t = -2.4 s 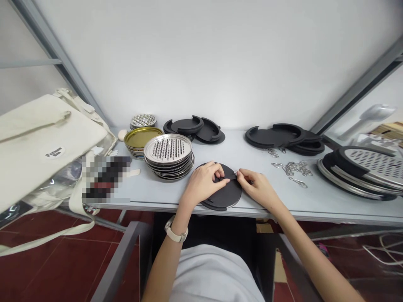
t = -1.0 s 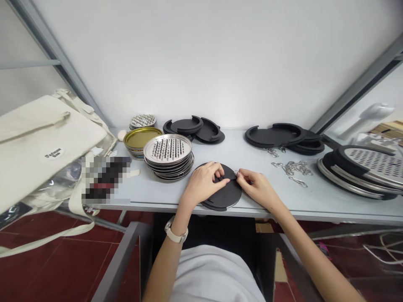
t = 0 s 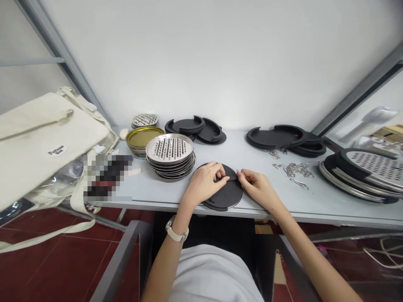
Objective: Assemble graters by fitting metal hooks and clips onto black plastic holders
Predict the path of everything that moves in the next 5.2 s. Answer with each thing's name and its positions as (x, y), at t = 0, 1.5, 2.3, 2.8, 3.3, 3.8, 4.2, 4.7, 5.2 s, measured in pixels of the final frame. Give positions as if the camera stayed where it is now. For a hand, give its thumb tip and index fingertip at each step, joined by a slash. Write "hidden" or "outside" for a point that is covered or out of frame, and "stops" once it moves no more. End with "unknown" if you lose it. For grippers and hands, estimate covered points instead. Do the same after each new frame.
right hand: (237, 174)/(249, 185) (238, 177)/(247, 184) (239, 177)/(251, 184) (239, 171)/(242, 177) (238, 175)/(246, 183) (238, 173)/(245, 183) (238, 175)/(247, 184) (238, 173)/(245, 182) (239, 175)/(248, 184)

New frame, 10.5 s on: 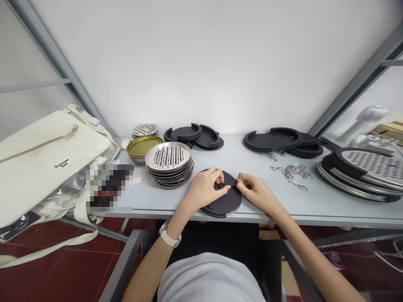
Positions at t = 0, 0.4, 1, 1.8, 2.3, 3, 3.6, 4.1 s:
left hand: (230, 187)/(223, 185) (234, 187)/(226, 182) (233, 188)/(222, 185) (232, 185)/(225, 181) (232, 185)/(228, 179) (232, 185)/(231, 178) (232, 184)/(233, 177) (232, 184)/(235, 176)
right hand: (237, 182)/(247, 188) (236, 181)/(245, 188) (236, 182)/(247, 189) (235, 179)/(242, 187) (235, 179)/(242, 188) (235, 178)/(239, 186) stops

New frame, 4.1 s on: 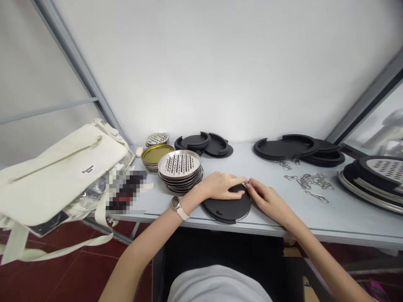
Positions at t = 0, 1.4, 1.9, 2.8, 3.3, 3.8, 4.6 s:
left hand: (243, 193)/(247, 184) (243, 192)/(243, 187) (243, 192)/(245, 188) (242, 191)/(240, 187) (241, 189)/(240, 186) (241, 191)/(236, 189) (238, 190)/(234, 186)
right hand: (247, 186)/(250, 194) (247, 187)/(250, 194) (246, 186)/(250, 193) (230, 215)/(218, 212) (156, 235)/(153, 229) (217, 204)/(219, 216) (244, 181)/(250, 190)

